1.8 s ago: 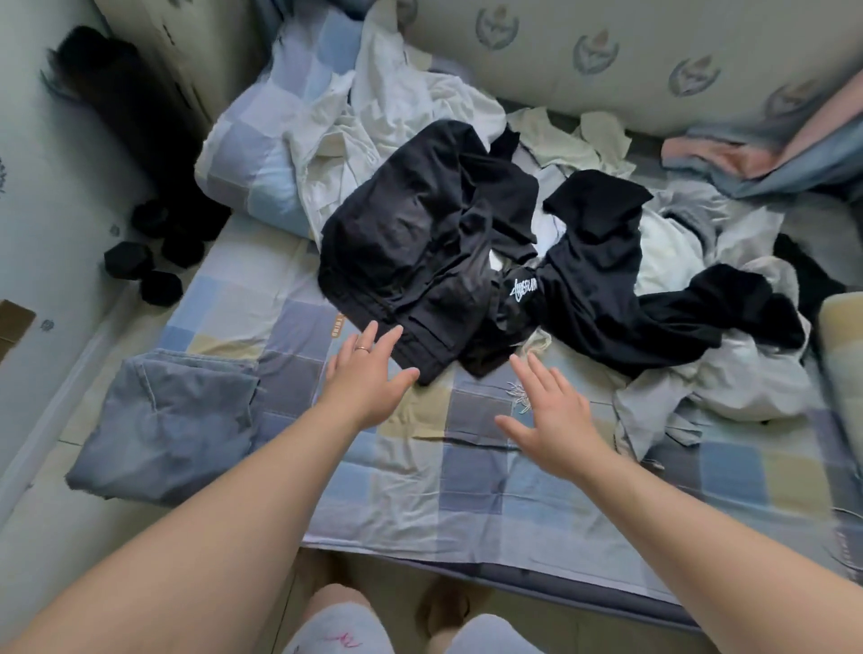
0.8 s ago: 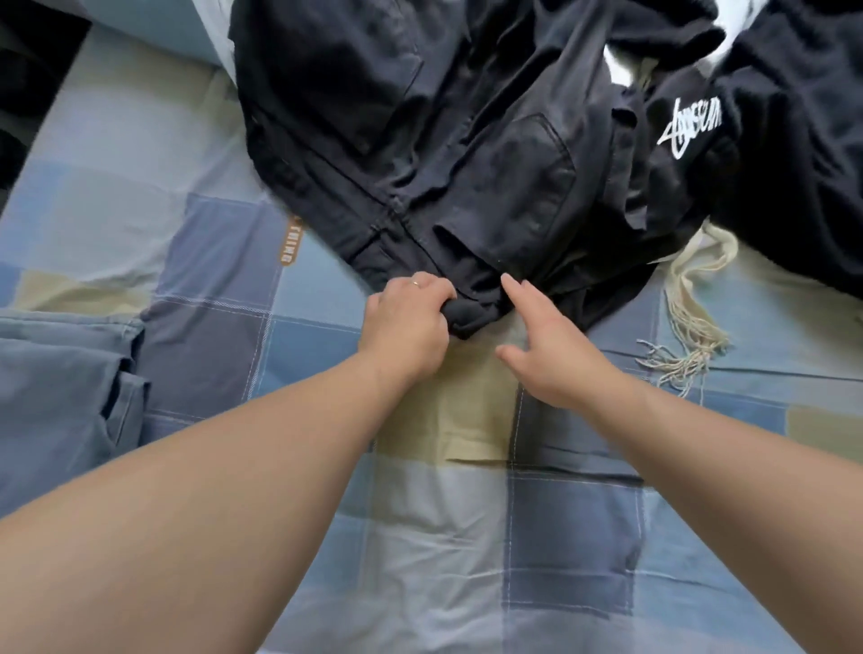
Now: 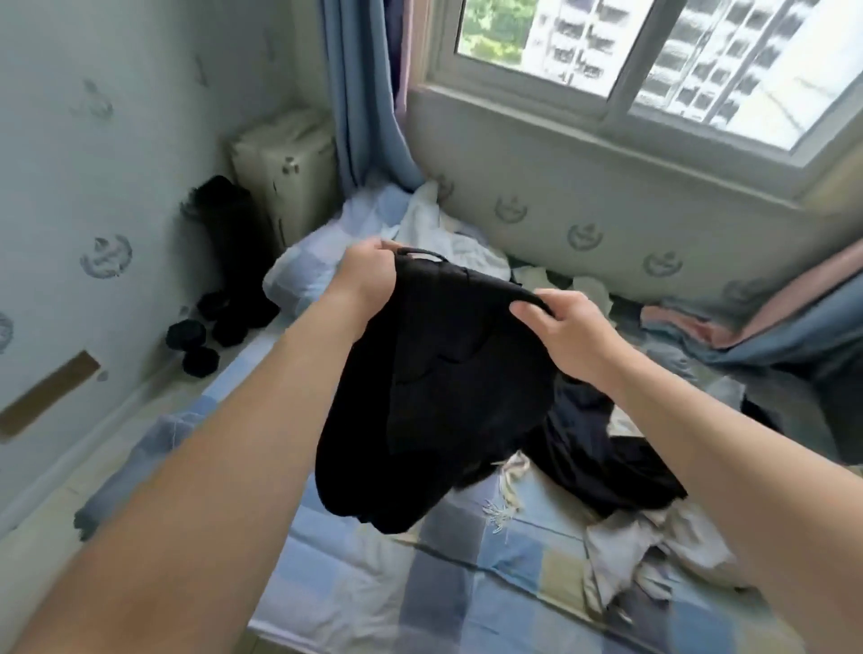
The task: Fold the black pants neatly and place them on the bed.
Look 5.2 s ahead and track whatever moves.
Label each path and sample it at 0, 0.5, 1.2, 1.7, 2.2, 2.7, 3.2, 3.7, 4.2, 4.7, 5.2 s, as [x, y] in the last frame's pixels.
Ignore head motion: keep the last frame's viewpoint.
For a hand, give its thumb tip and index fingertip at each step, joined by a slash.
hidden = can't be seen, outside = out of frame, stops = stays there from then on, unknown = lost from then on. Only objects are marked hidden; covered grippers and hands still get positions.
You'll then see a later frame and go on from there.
black pants: [431, 384] [547, 300] [561, 369] [696, 455] [733, 536] [670, 549] [724, 564] [830, 557] [645, 484] [593, 463] [684, 467]
left hand: [389, 262]/[414, 257] outside [771, 112]/[809, 29] outside outside outside outside outside outside outside [808, 383]/[827, 365]
right hand: [511, 302]/[527, 329] outside outside outside outside outside outside outside outside outside outside

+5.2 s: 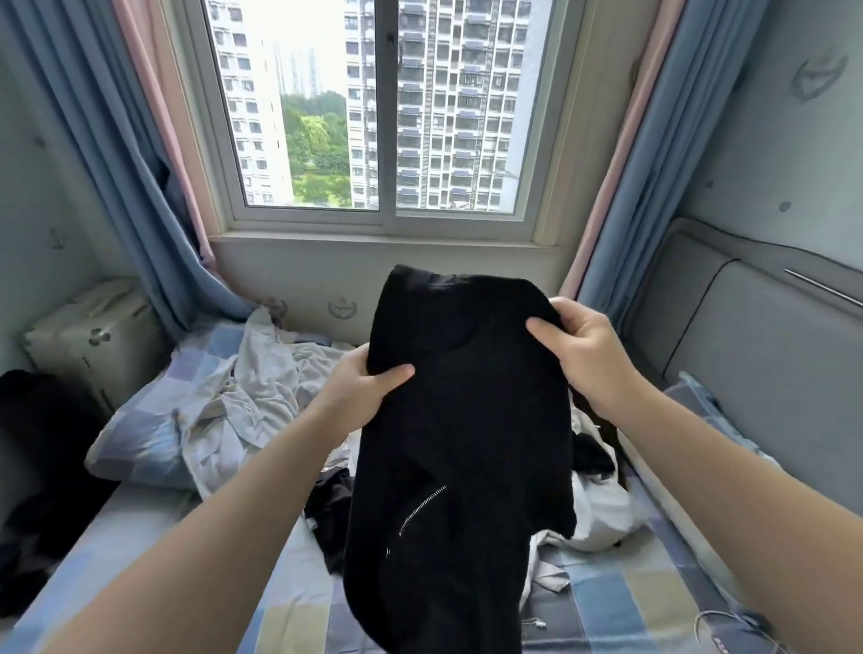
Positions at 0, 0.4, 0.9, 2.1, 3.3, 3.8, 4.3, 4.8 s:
black pants: [458, 458] [433, 481] [478, 454] [389, 378] [366, 243] [382, 246] [399, 236] [356, 208]
left hand: [410, 370]/[415, 356] [486, 370]/[491, 367] [369, 430]/[378, 426] [182, 248]/[198, 246] outside outside outside outside
right hand: [529, 321]/[520, 315] [510, 378]/[492, 288] [502, 294]/[540, 302] [559, 231]/[542, 230] outside outside outside outside

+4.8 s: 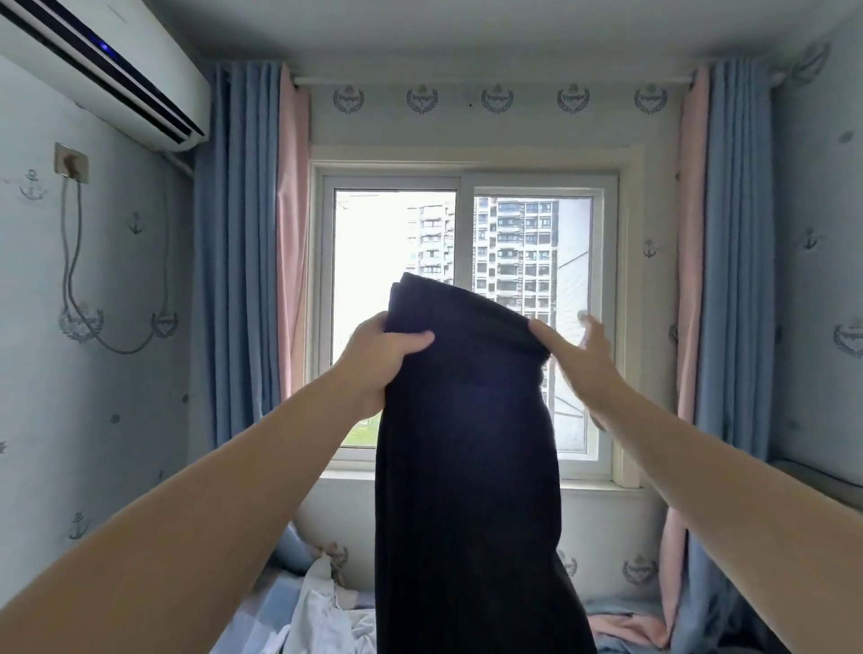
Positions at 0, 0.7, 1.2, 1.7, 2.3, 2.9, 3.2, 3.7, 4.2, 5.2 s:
black pants: [469, 485] [361, 478] [391, 613] outside outside outside outside outside outside outside
left hand: [433, 340]/[432, 322] [264, 291]/[271, 296] [49, 259]/[111, 253] unknown
right hand: [528, 320]/[563, 317] [397, 291]/[399, 287] [469, 262]/[478, 241] unknown

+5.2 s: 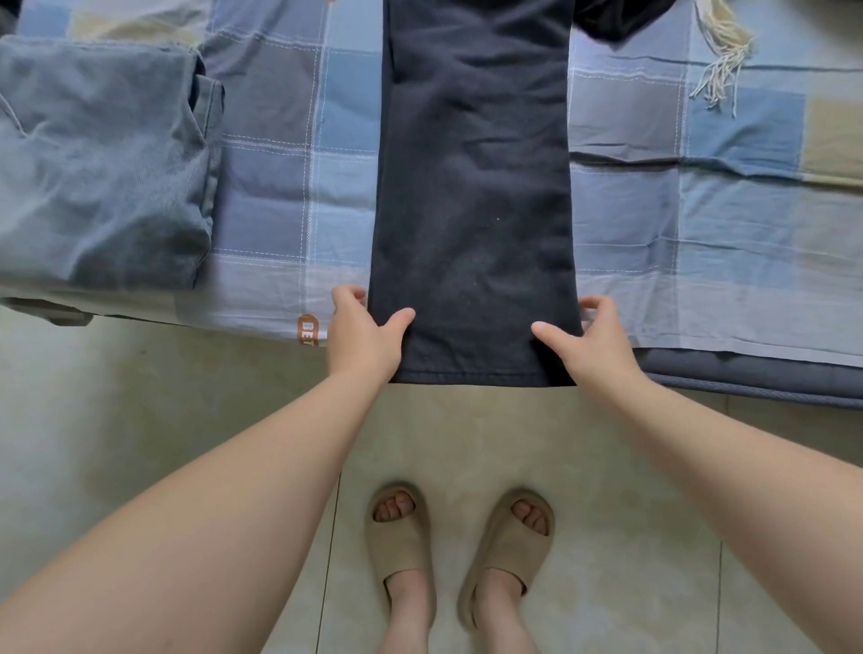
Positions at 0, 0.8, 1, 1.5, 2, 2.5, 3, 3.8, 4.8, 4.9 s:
black pants: [476, 162] [461, 225] [468, 388] [504, 596] [409, 40] [439, 92] [451, 100] [448, 183] [463, 184] [461, 157]
left hand: [405, 304]/[369, 297] outside outside unknown
right hand: [535, 323]/[568, 308] outside outside unknown

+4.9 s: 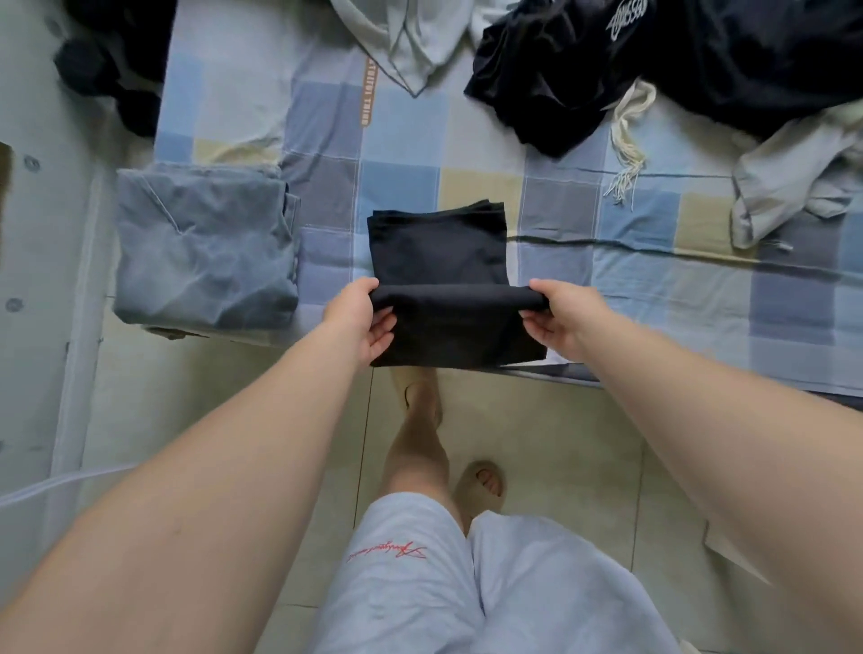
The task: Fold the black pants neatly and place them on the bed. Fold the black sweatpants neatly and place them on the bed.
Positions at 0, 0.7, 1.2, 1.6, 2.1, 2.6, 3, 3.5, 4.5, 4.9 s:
black pants: [448, 290] [440, 269] [444, 274] [446, 284] [330, 219] [178, 234] [188, 238] stops
left hand: [378, 282]/[381, 295] [430, 272]/[409, 239] [414, 271]/[366, 239] [404, 248]/[392, 264] [255, 171]/[264, 203] [113, 194]/[125, 210] [164, 228]/[159, 188] [167, 220]/[166, 192] [511, 164]/[498, 144] [609, 138]/[605, 109]
right hand: [526, 285]/[530, 291] [451, 269]/[465, 232] [475, 266]/[512, 236] [478, 256]/[487, 264] [370, 187]/[385, 192] [206, 221]/[231, 222] [184, 240]/[201, 192] [191, 233]/[206, 199] [607, 166]/[612, 138] [706, 176]/[718, 151]

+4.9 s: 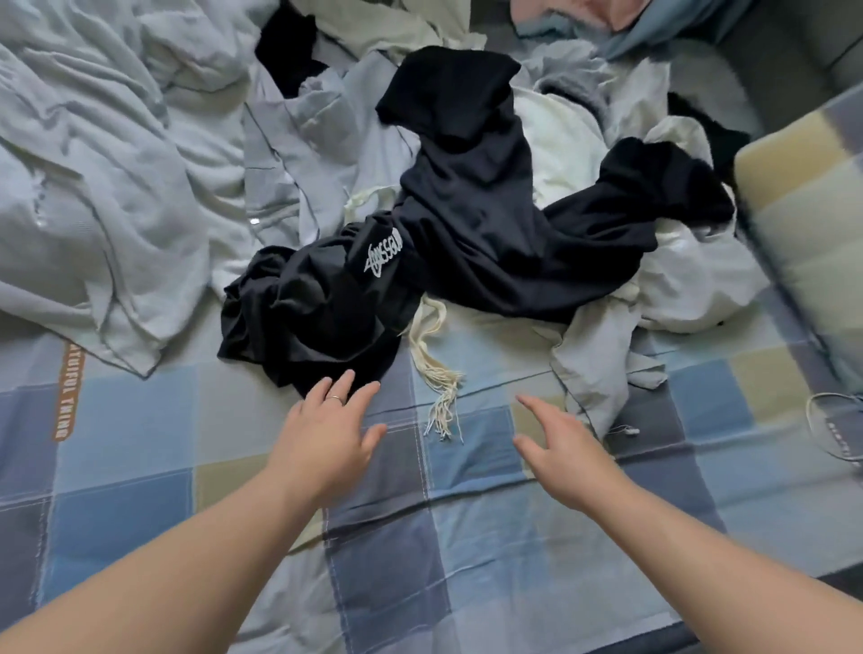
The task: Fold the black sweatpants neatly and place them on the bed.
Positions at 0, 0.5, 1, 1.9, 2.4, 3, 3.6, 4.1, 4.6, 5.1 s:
black sweatpants: [506, 229] [506, 229] [506, 277] [533, 424] [705, 449] outside outside [428, 455] outside outside
left hand: [385, 417]/[376, 372] [524, 335]/[519, 282] [527, 349]/[529, 351] [540, 405]/[543, 400] outside/[756, 508] unknown
right hand: [515, 434]/[519, 392] [578, 318]/[582, 266] [585, 344]/[567, 332] [613, 410]/[608, 389] outside unknown

